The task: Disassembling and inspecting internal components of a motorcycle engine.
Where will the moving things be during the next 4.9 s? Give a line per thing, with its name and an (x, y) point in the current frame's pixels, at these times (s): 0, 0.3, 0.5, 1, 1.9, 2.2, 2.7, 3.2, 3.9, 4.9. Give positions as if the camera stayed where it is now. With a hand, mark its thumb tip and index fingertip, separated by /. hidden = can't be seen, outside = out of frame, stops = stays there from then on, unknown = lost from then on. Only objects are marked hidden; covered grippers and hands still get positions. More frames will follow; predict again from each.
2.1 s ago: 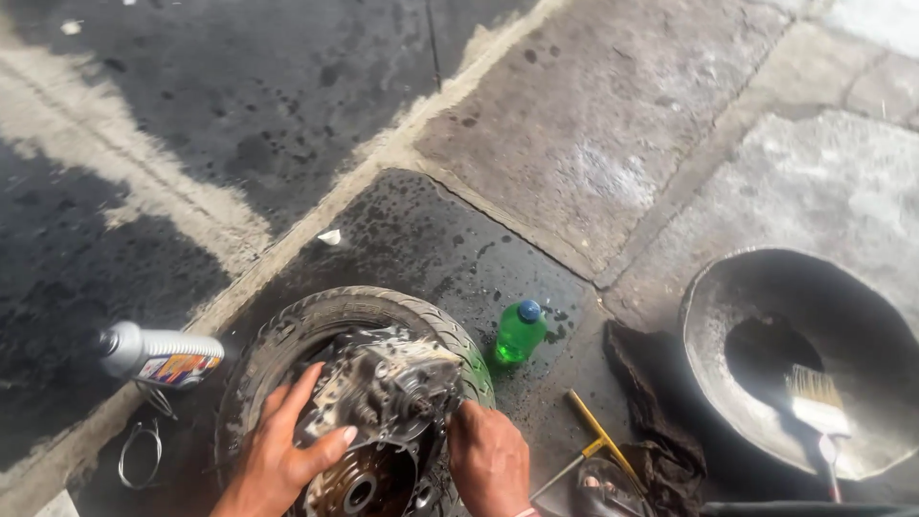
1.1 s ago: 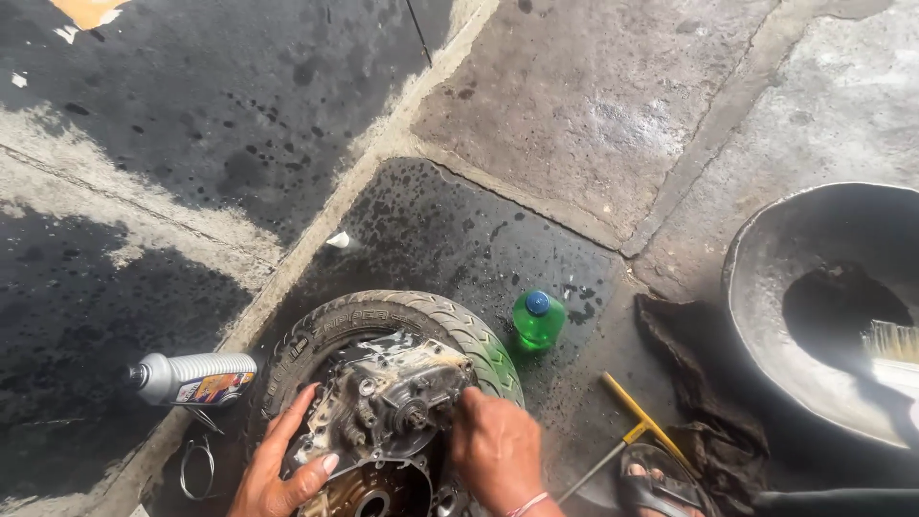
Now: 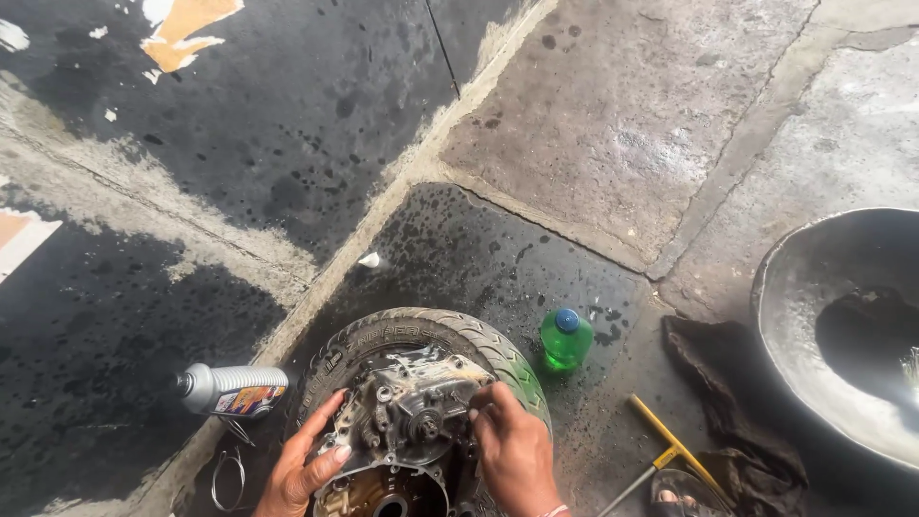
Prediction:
metal engine crankcase: (406, 438) (405, 438) (401, 441) (388, 466) (379, 481) (372, 485) (374, 486) (378, 490) (384, 489) (389, 483)
small metal hand tool: (470, 404) (464, 414) (483, 399) (480, 397) (461, 404) hidden hidden hidden (468, 404) (454, 441)
left hand: (338, 447)/(345, 397) (340, 447)/(345, 397) (337, 450)/(344, 396) (342, 460)/(341, 397) (353, 461)/(341, 398) (344, 463)/(336, 397) (349, 462)/(335, 398) (356, 465)/(341, 402) (345, 470)/(337, 403) (342, 463)/(341, 401)
right hand: (475, 412)/(479, 403) (472, 422)/(476, 420) (482, 421)/(484, 412) (483, 422)/(491, 419) (459, 417)/(461, 407) (484, 416)/(482, 405) (483, 398)/(488, 395) (477, 401)/(483, 402) (467, 421)/(468, 408) (466, 429)/(476, 417)

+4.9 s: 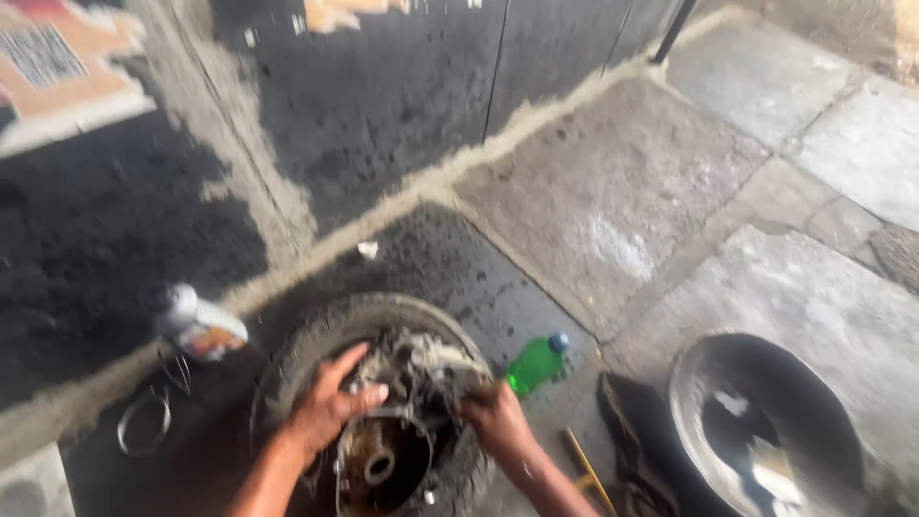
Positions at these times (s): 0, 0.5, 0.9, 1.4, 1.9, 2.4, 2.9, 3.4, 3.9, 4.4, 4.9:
small metal hand tool: (454, 404) (472, 395) (487, 388) hidden hidden hidden hidden (478, 434) (473, 428) hidden hidden
left hand: (380, 388)/(364, 345) (381, 388)/(362, 344) (380, 387)/(363, 343) (380, 390)/(362, 344) (386, 397)/(364, 348) (436, 412)/(386, 345) (461, 416)/(401, 347) (454, 418)/(397, 347) (444, 414)/(392, 347) (408, 409)/(371, 350) (378, 373)/(364, 344)
right hand: (471, 394)/(475, 390) (476, 402)/(483, 405) (476, 405)/(474, 405) (490, 398)/(486, 396) (506, 395)/(499, 391) (490, 431)/(492, 428) (508, 436)/(511, 442) (499, 457)/(497, 454) (511, 444)/(507, 442) (564, 430)/(568, 435) (597, 470)/(620, 465)

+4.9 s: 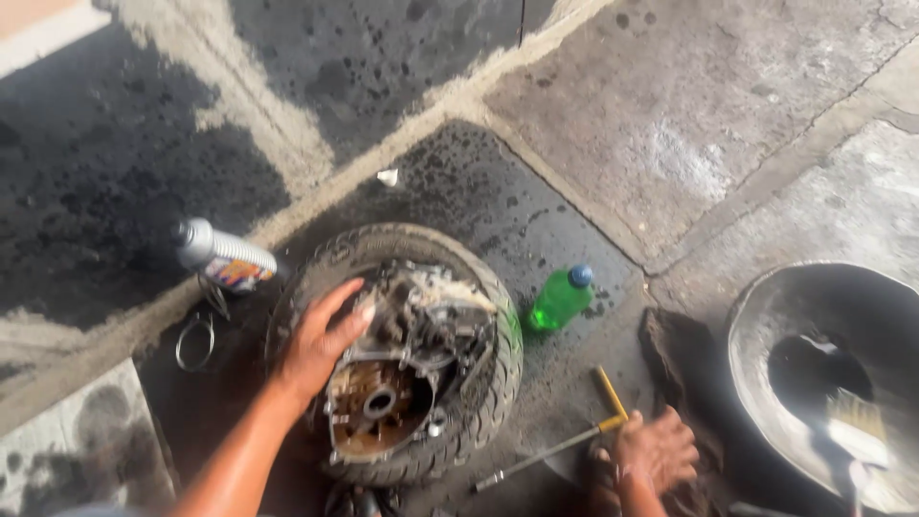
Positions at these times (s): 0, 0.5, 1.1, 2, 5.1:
metal engine crankcase: (402, 359) (415, 338) (368, 352) (365, 377) (357, 386)
left hand: (363, 316)/(358, 284) (342, 311)/(333, 338) (348, 310)/(328, 316) (345, 361)/(330, 317) outside
right hand: (632, 415)/(660, 412) (596, 423)/(641, 422) (592, 400)/(631, 387) (570, 412)/(589, 374) outside/(739, 516)

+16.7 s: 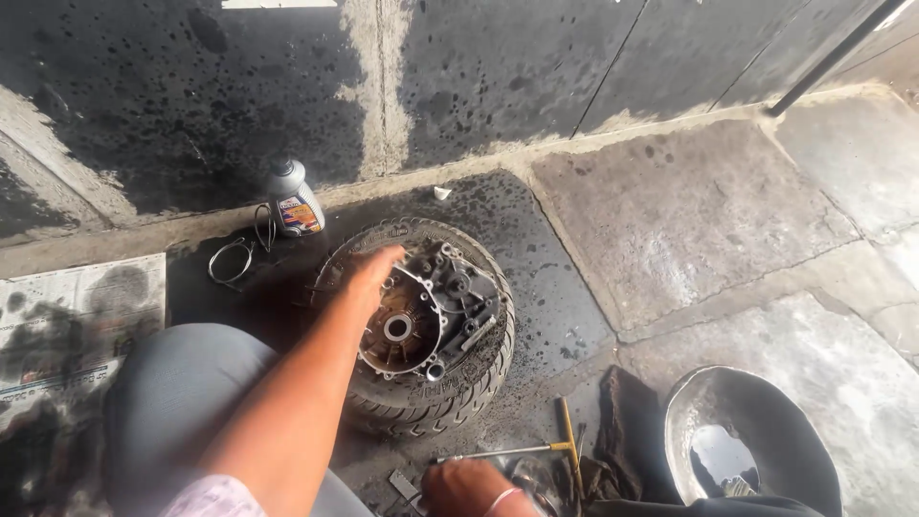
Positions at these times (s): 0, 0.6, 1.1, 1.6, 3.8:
metal engine crankcase: (424, 309) (455, 322) (464, 331) (483, 329) hidden
yellow-handled screwdriver: hidden (574, 371) (521, 321) (550, 334) hidden
left hand: (404, 254)/(390, 260) (464, 357)/(436, 337) (445, 386)/(448, 342) (432, 375)/(448, 317) unknown
right hand: (435, 499)/(449, 486) (612, 363)/(603, 371) (527, 323)/(528, 308) (539, 326)/(540, 327) unknown

